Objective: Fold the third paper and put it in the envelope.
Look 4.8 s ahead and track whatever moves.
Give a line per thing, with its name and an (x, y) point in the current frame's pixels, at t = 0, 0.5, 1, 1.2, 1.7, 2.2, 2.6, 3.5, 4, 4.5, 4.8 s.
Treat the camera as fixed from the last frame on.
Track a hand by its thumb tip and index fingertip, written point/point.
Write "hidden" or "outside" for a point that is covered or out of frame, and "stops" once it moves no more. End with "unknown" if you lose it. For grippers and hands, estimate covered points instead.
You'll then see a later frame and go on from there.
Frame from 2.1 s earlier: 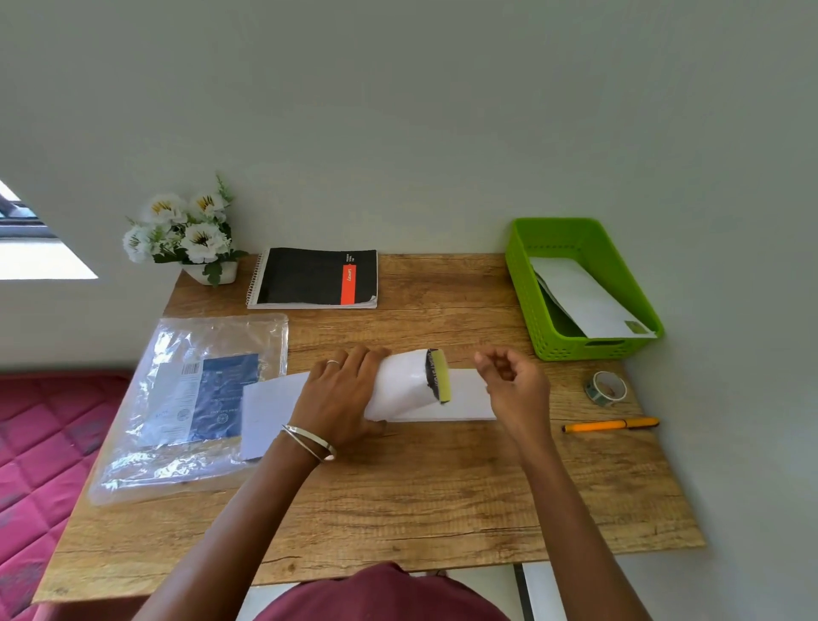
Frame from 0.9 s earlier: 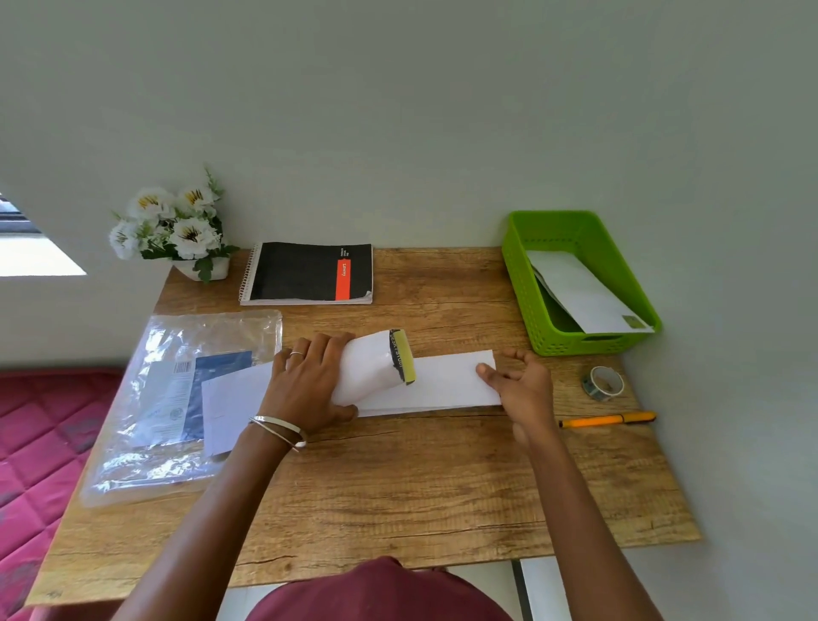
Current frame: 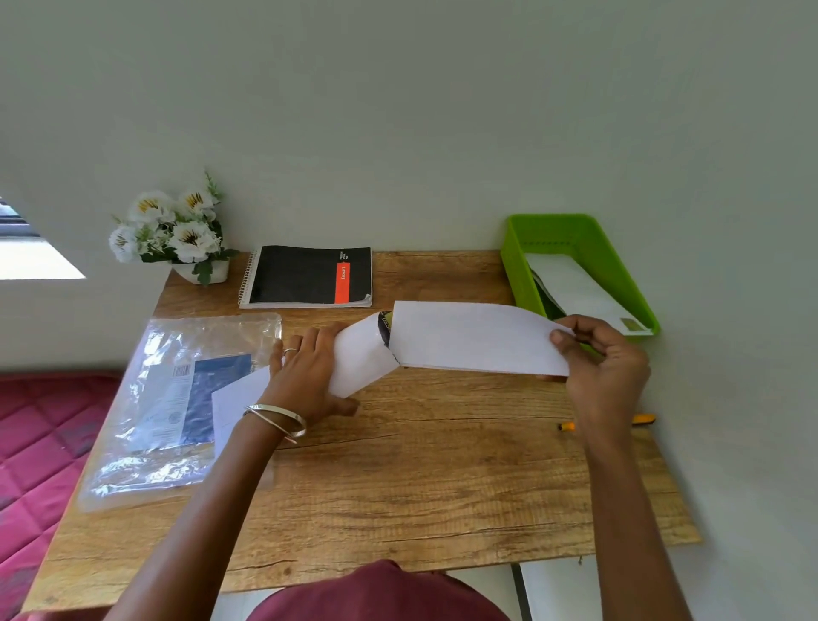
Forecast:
white envelope: (307, 376) (303, 384) (333, 391) (336, 392) (350, 390) (366, 404) (366, 423) (373, 419) (376, 385) (379, 356) (404, 384)
folded white paper: (479, 337) (473, 352) (451, 356) (442, 358) hidden hidden hidden hidden hidden hidden hidden
left hand: (361, 402)/(343, 322) (359, 412)/(347, 330) (389, 420)/(375, 335) (392, 422)/(379, 336) (401, 421)/(391, 330) (433, 422)/(388, 321) (400, 325)/(405, 319) (408, 307)/(412, 313) unknown
right hand: (555, 331)/(559, 320) (539, 334)/(543, 320) (498, 327)/(524, 310) (456, 346)/(461, 336) (407, 376)/(415, 378) (431, 364)/(464, 334) (434, 363)/(437, 342) (443, 355)/(446, 331) (419, 370)/(412, 380) (452, 375)/(462, 360) (474, 378)/(487, 362)

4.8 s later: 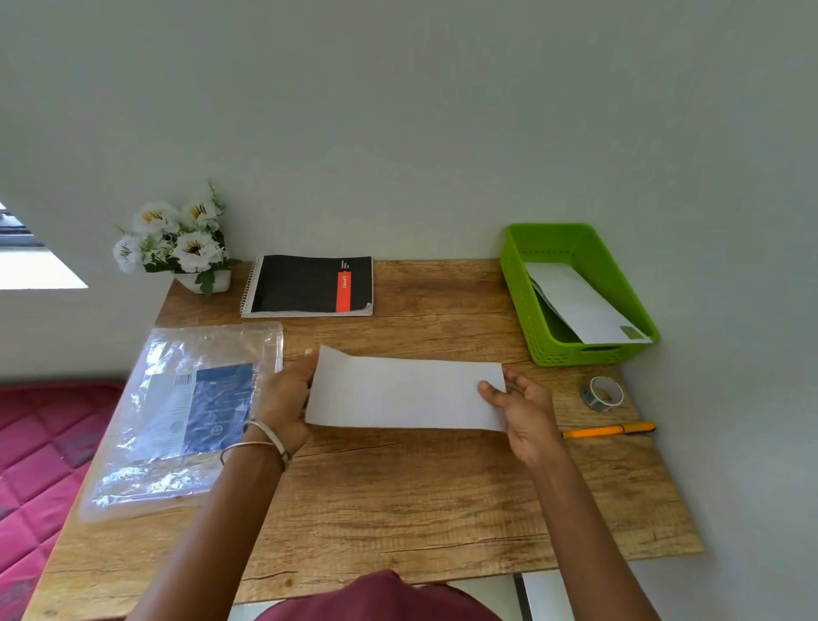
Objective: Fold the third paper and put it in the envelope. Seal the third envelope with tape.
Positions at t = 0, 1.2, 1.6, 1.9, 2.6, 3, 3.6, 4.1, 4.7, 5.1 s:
small patterned tape roll: (603, 393) (606, 389) (598, 382) (540, 387) (505, 381) (500, 384) (497, 393) (491, 396) (573, 391) (597, 386)
piece of patterned tape: hidden hidden hidden hidden hidden hidden hidden (471, 390) (447, 372) (447, 370)
left hand: (317, 348)/(332, 358) (410, 394)/(412, 378) (458, 400)/(468, 390) (498, 393)/(502, 393) (484, 399)/(485, 394) (479, 386)/(475, 373) (479, 387)/(473, 381) (466, 377)/(468, 380) (432, 368)/(443, 373) (434, 365)/(442, 370)
right hand: (475, 386)/(488, 370) (588, 404)/(602, 400) (572, 391)/(588, 389) (516, 408)/(527, 391) (498, 402)/(500, 380) (486, 402)/(492, 392) (474, 410)/(478, 399) (470, 405)/(473, 399) (566, 392)/(572, 393) (589, 399)/(593, 402)

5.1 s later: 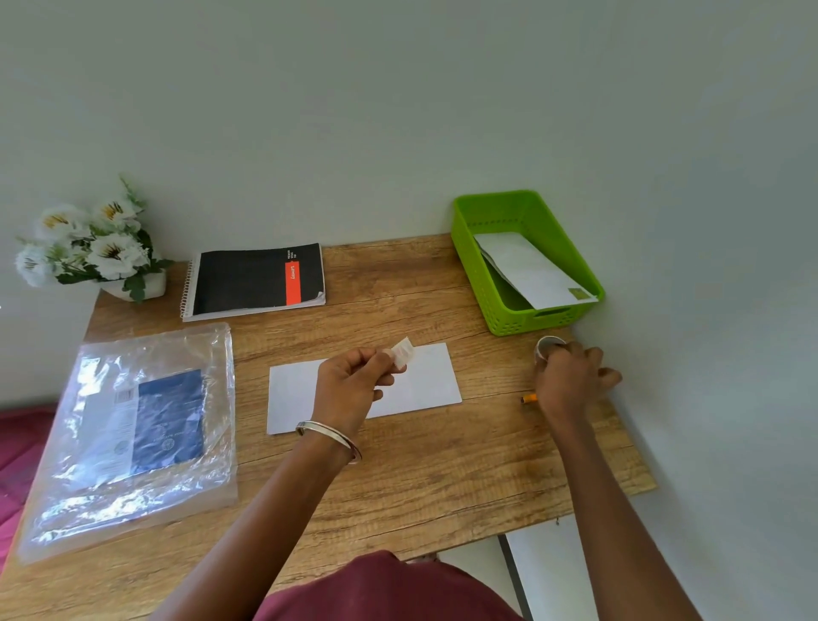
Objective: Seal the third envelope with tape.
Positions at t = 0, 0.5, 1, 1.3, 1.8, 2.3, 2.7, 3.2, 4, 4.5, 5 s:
piece of patterned tape: (401, 352) (406, 353) (408, 361) (413, 365) (429, 373) (438, 348) stops
left hand: (387, 348)/(396, 353) (389, 349)/(396, 349) (388, 353)/(397, 350) (389, 351)/(395, 348) (420, 361)/(412, 347) (420, 356)/(417, 349) (422, 358)/(423, 346) (429, 353)/(424, 348) (434, 353)/(424, 347) (432, 354)/(420, 346) (433, 356)/(431, 347)
right hand: (545, 362)/(549, 365) (441, 351)/(437, 354) (420, 356)/(411, 359) (420, 371)/(423, 354) (436, 366)/(438, 360) (443, 345)/(447, 340) (439, 352)/(446, 345) (433, 351)/(456, 334) (434, 354)/(458, 333) (428, 343)/(464, 328) (429, 350)/(461, 322)

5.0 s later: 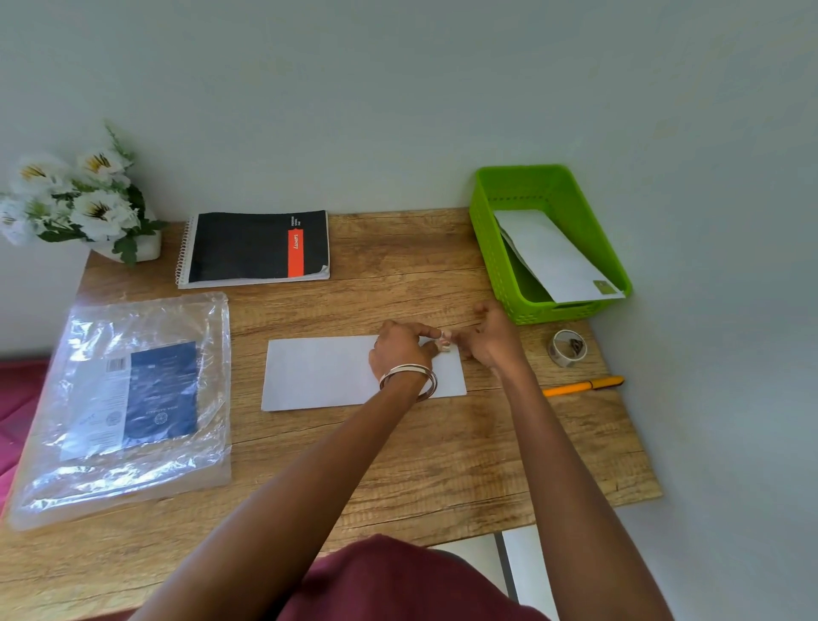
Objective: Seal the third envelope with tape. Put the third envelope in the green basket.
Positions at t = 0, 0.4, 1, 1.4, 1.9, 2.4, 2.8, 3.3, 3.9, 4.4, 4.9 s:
white envelope: (363, 370) (363, 370) (363, 370) (363, 370) (366, 368) (383, 352) (533, 235) (567, 249) stops
small patterned tape roll: (567, 347) (567, 347) (567, 347) (567, 347) (567, 347) (567, 347) (567, 347) (567, 347) (567, 347) (571, 345) (554, 369)
piece of patterned tape: (445, 341) (443, 343) (446, 342) (445, 346) (445, 345) (473, 334) (617, 288) (619, 277) (614, 287) stops
orange pen: (578, 387) (578, 387) (578, 387) (578, 387) (578, 387) (578, 387) (578, 387) (578, 387) (578, 387) (587, 411) (595, 387)
left hand: (440, 343)/(439, 333) (434, 353)/(434, 338) (433, 352)/(431, 336) (431, 348)/(427, 334) (312, 371)/(263, 355) (271, 320)/(265, 309) (400, 222)/(403, 217) (481, 280)/(489, 274) (527, 359)/(524, 349) (585, 362)/(571, 315) (573, 387)/(551, 345)
right hand: (437, 337)/(473, 307) (436, 329)/(471, 308) (438, 337)/(468, 313) (461, 325)/(477, 315) (435, 353)/(466, 349) (468, 338)/(472, 336) (608, 289)/(614, 291) (611, 279)/(615, 290) (604, 365)/(609, 400) (584, 395)/(592, 410) (587, 382)/(593, 383)

